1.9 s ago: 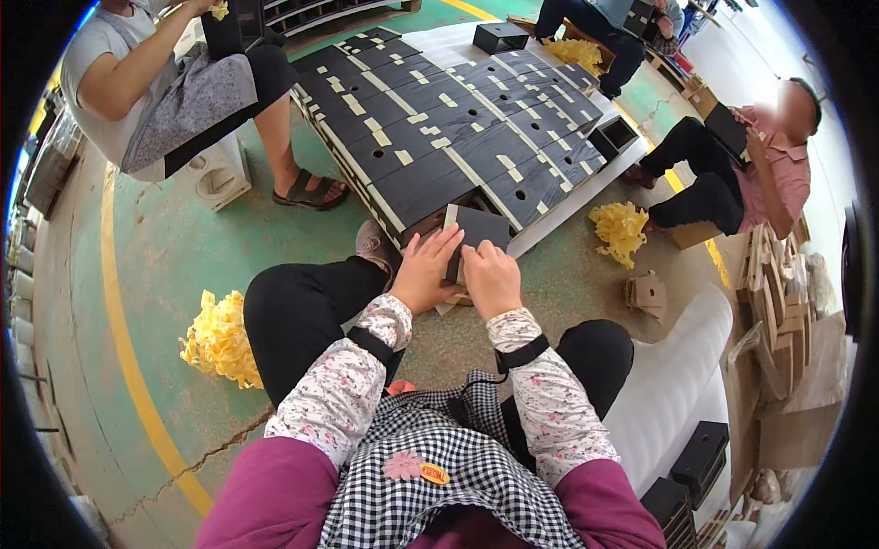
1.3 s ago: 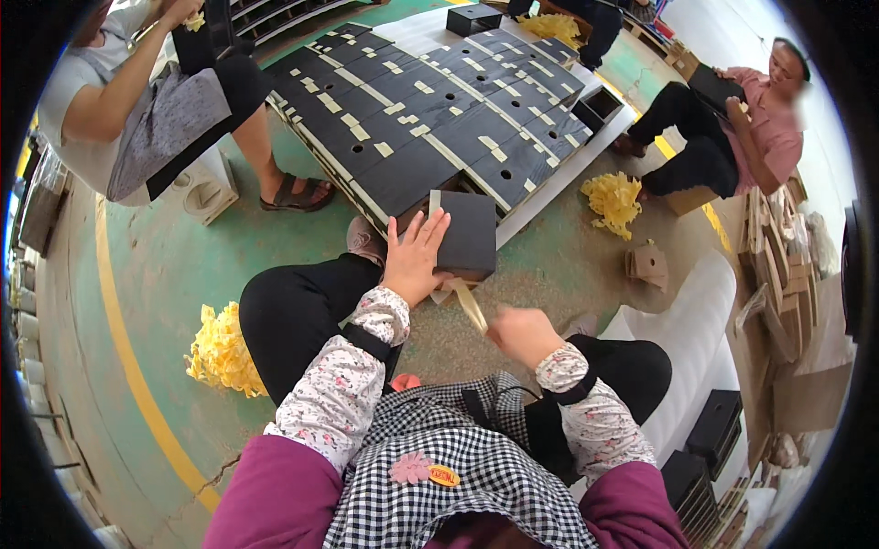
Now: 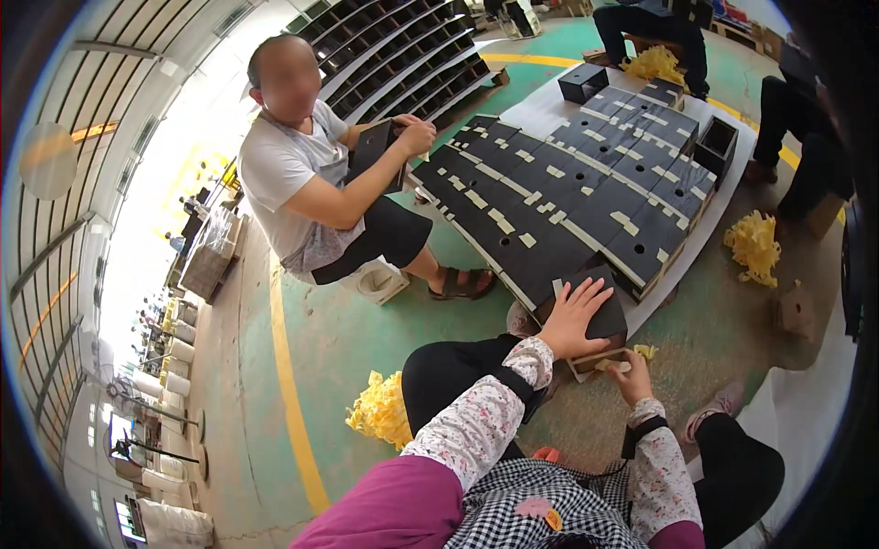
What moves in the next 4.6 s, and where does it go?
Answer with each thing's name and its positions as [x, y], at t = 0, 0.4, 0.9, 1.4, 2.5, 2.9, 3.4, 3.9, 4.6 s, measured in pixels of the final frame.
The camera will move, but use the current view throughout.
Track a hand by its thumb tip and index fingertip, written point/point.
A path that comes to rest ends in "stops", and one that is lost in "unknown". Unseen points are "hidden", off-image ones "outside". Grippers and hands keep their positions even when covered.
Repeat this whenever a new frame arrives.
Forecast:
bunch of yellow masking tape: [635, 357] [608, 368] [628, 396] [644, 393] [614, 406] [619, 390] [625, 369] [632, 368] [642, 365]
brown wooden panel with a hole: [599, 364] [595, 357] [589, 348] [593, 344] hidden hidden hidden hidden hidden
right hand: [613, 369]/[627, 350] [606, 360]/[620, 348] [635, 379]/[634, 375] [647, 378]/[648, 382] [622, 359]/[620, 356] [645, 345]/[644, 342] [628, 359]/[624, 354] [624, 345]/[621, 340] [649, 339]/[648, 337]

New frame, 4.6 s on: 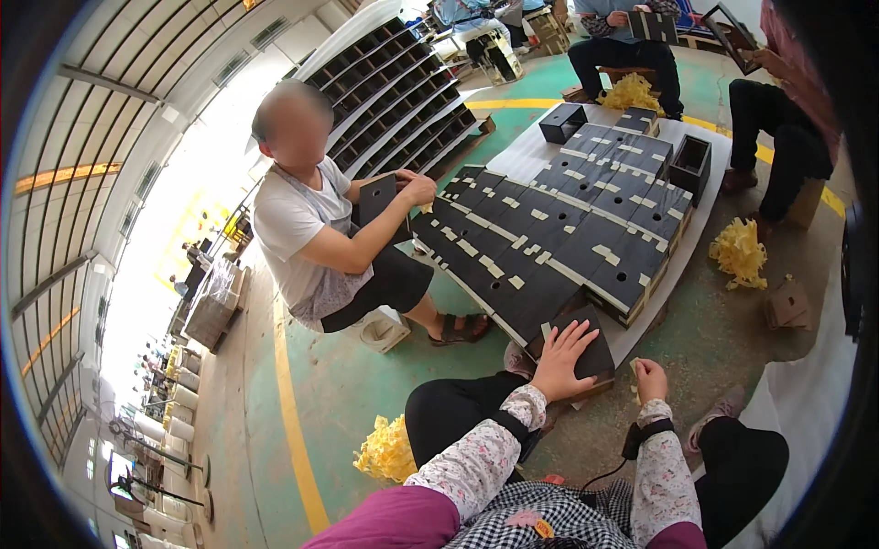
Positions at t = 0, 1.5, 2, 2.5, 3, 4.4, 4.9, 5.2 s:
bunch of yellow masking tape: [636, 387] [629, 383] [629, 375] [628, 367] [627, 363] [622, 387] [610, 444] [607, 437]
brown wooden panel with a hole: hidden [588, 390] [593, 390] [590, 391] [585, 390] [604, 363] [616, 367] [616, 368]
left hand: [591, 378]/[596, 331] [566, 387]/[570, 340] [568, 385]/[570, 338] [565, 387]/[568, 338] [568, 386]/[568, 338] [600, 342]/[588, 311] [607, 342]/[601, 310] [606, 352]/[596, 319]
right hand: [639, 362]/[638, 360] [595, 365]/[593, 368] [624, 344]/[623, 345] [599, 369]/[594, 363] [594, 360]/[591, 354] [650, 373]/[641, 381] [631, 395]/[633, 403] [633, 397]/[632, 402]

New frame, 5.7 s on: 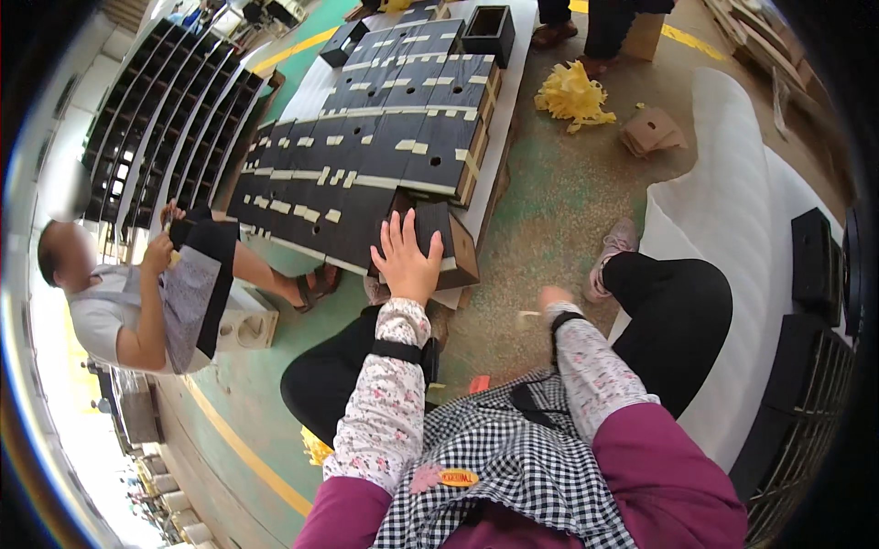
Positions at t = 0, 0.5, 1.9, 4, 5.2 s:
bunch of yellow masking tape: [532, 313] [477, 305] [538, 270] [545, 290] [547, 292]
brown wooden panel with a hole: [461, 255] [461, 247] [530, 257] [542, 243] [539, 247]
right hand: [539, 299]/[541, 298] [465, 264]/[456, 255] [533, 260]/[528, 263] [538, 251]/[534, 246] [538, 248]/[533, 252]

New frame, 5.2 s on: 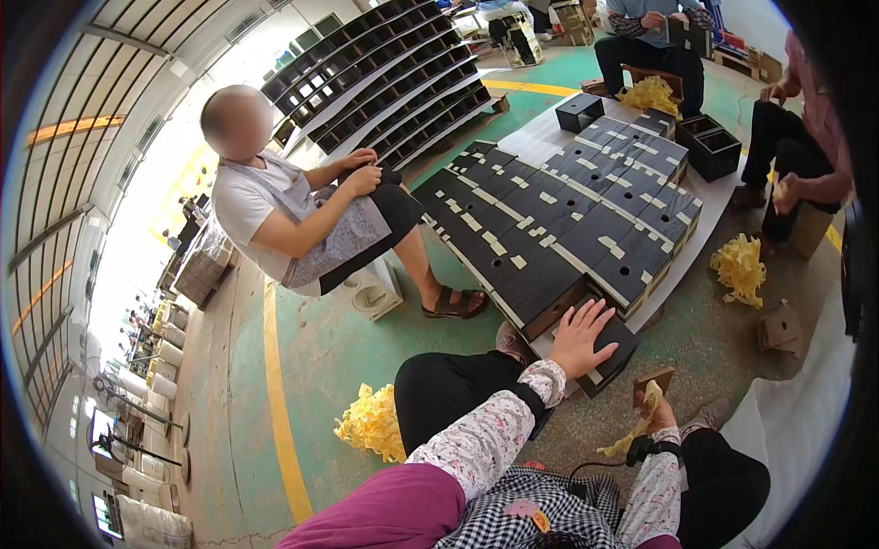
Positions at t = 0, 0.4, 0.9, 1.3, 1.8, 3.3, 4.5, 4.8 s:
black wooden speaker box: hidden hidden [597, 347] [599, 343] hidden [607, 344] [567, 338] [563, 334]
bunch of yellow masking tape: [636, 425] [656, 412] [700, 365] [706, 373] [719, 386] [759, 370] [617, 368] [616, 369]
brown wooden panel with a hole: [654, 386] [660, 376] [691, 343] [710, 354] [726, 370] [778, 322] [771, 327] [771, 327]
right hand: [653, 386]/[647, 387] [669, 367]/[659, 385] [699, 341]/[689, 353] [703, 358]/[703, 369] [717, 382]/[717, 374] [768, 337]/[774, 339] [621, 331]/[622, 328] [622, 323]/[623, 326]

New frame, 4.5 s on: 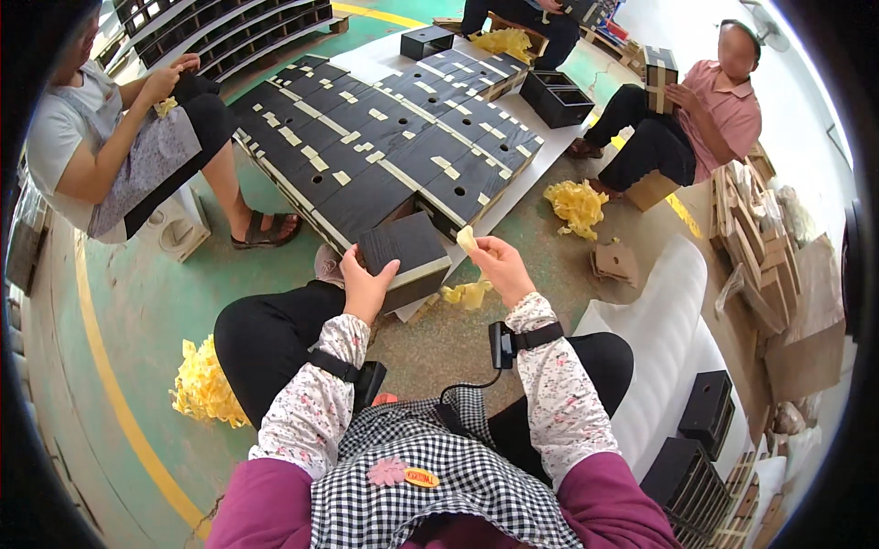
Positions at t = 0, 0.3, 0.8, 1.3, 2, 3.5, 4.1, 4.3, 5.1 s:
bunch of yellow masking tape: [467, 288] [464, 289] [455, 294] [455, 297] [449, 238] [438, 372] [531, 320] [500, 263] [436, 288]
left hand: [393, 264]/[354, 244] [438, 277]/[435, 260] [447, 269]/[446, 260] [447, 269]/[443, 261] [435, 273]/[437, 225] [418, 248]/[421, 218] [411, 243]/[398, 214] [415, 242]/[403, 214] [410, 238]/[394, 211]
right hand: [470, 249]/[468, 247] [468, 242]/[467, 246] [462, 250]/[460, 254] [463, 254]/[461, 257] [455, 260]/[452, 247] [431, 336]/[422, 328] [548, 250]/[528, 253] [518, 221]/[516, 223] [445, 251]/[438, 247]

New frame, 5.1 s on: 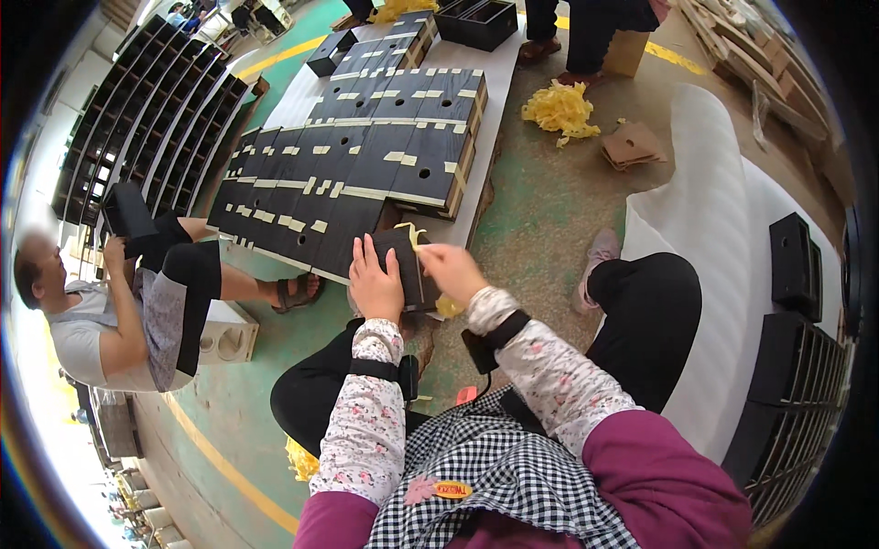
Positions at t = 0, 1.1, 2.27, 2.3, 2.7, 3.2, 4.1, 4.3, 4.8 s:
bunch of yellow masking tape: [439, 285] [436, 259] [507, 253] [529, 238] [466, 198] [413, 245] [399, 265] [415, 298] [379, 298]
left hand: [392, 253]/[366, 236] [393, 255]/[367, 238] [391, 256]/[367, 241] [391, 257]/[367, 242] [395, 272]/[382, 255] [394, 229]/[395, 207] [287, 283]/[296, 252] [328, 265]/[335, 241] [348, 265]/[338, 243]
right hand: [426, 248]/[421, 245] [429, 231]/[423, 232] [564, 196]/[535, 176] [606, 171]/[576, 138] [497, 183]/[479, 140] [452, 232]/[424, 181] [512, 180]/[505, 175] [414, 256]/[402, 214] [385, 300]/[375, 291]

